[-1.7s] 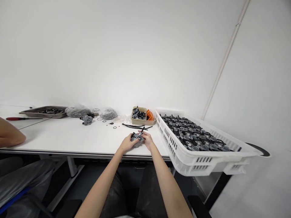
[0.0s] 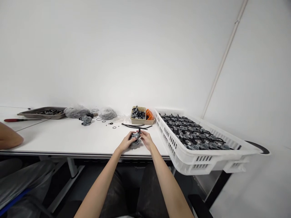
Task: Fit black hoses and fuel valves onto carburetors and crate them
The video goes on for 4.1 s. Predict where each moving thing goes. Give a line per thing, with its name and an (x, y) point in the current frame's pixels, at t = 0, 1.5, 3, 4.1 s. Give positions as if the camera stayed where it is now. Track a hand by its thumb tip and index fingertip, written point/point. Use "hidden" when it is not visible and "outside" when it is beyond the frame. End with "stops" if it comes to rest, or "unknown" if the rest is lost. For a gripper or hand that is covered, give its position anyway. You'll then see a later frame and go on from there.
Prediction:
grey metal carburetor: (135, 140) hidden hidden (128, 134)
black rubber hose: hidden hidden (134, 125) (158, 148)
metal cap with black elbow: (139, 131) hidden hidden (125, 124)
right hand: (139, 133)/(138, 131) (144, 130)/(143, 126) (145, 126)/(143, 123) (138, 139)/(140, 141)

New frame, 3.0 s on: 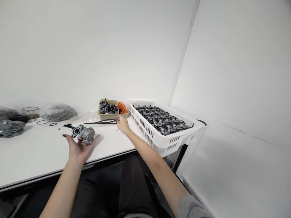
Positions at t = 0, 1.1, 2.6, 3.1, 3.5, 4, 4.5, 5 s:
grey metal carburetor: hidden (96, 136) (100, 137) (103, 140) (104, 139) (103, 139) (102, 140) (101, 141)
black rubber hose: (103, 123) (135, 142) (129, 134) (111, 130) (113, 129) (113, 130) (108, 132) (96, 133)
metal cap with black elbow: hidden (90, 124) (96, 124) (102, 125) stops
right hand: (118, 122)/(115, 118) (111, 139)/(113, 140) (108, 139)/(111, 139) (108, 139)/(115, 138) (108, 140)/(113, 134) (108, 140)/(114, 133) (107, 142)/(110, 134) (108, 140)/(110, 135)

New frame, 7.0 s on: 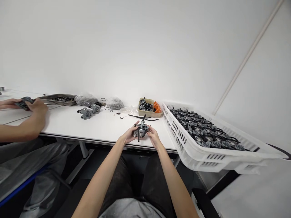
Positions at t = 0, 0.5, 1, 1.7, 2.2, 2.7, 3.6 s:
grey metal carburetor: (141, 130) (139, 128) (137, 126) (138, 127) (140, 128) (140, 128) (135, 129)
metal cap with black elbow: (144, 118) (143, 117) (141, 117) (141, 117) (146, 119) (146, 120) (137, 116)
right hand: (146, 132)/(145, 125) (143, 132)/(143, 132) (145, 133)/(142, 131) (144, 133)/(144, 128) (143, 131)/(144, 124) (143, 131)/(145, 125) (147, 126)/(146, 122)

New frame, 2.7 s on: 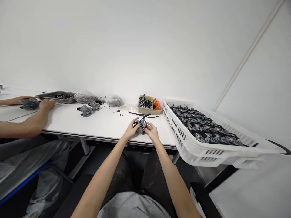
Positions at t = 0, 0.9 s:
black rubber hose: (143, 126) (134, 129)
metal cap with black elbow: (146, 117) (137, 113)
left hand: (140, 124)/(140, 118) (131, 118)/(139, 119)
right hand: (143, 128)/(145, 122) (147, 123)/(145, 119)

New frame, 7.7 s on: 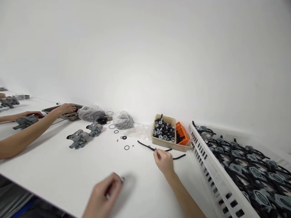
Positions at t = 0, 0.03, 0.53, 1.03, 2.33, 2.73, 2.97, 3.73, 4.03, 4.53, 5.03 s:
grey metal carburetor: (79, 139) (79, 139) (79, 139) hidden (156, 164) (155, 164) (155, 163) (148, 154) stops
metal cap with black elbow: hidden hidden hidden hidden hidden hidden (162, 122) (151, 138) stops
left hand: (121, 180)/(119, 188) (114, 174)/(112, 179) (78, 144)/(67, 149) unknown
right hand: (157, 149)/(157, 159) (158, 149)/(158, 159) (160, 150)/(159, 158) (162, 149)/(160, 157) (169, 129)/(168, 129) (159, 127)/(158, 126) (162, 123)/(162, 123) (151, 137)/(149, 137) stops

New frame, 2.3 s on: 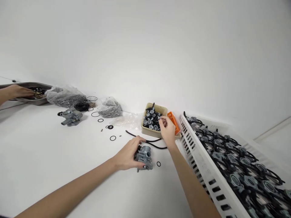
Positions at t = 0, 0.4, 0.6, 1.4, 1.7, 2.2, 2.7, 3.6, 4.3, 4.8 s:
grey metal carburetor: (144, 157) (143, 157) (143, 156) (136, 147) stops
metal cap with black elbow: hidden hidden (153, 112) (140, 129) stops
left hand: (145, 167)/(146, 143) (144, 174)/(147, 139) (146, 169)/(147, 148) (140, 143)/(136, 139) stops
right hand: (160, 120)/(159, 119) (150, 117)/(148, 116) (153, 112)/(153, 113) (140, 128)/(138, 128) (140, 129)/(138, 129) (139, 130)/(138, 129) (139, 130)/(138, 130) (138, 132)/(140, 131) (140, 130)/(138, 131) (140, 133)/(138, 131)

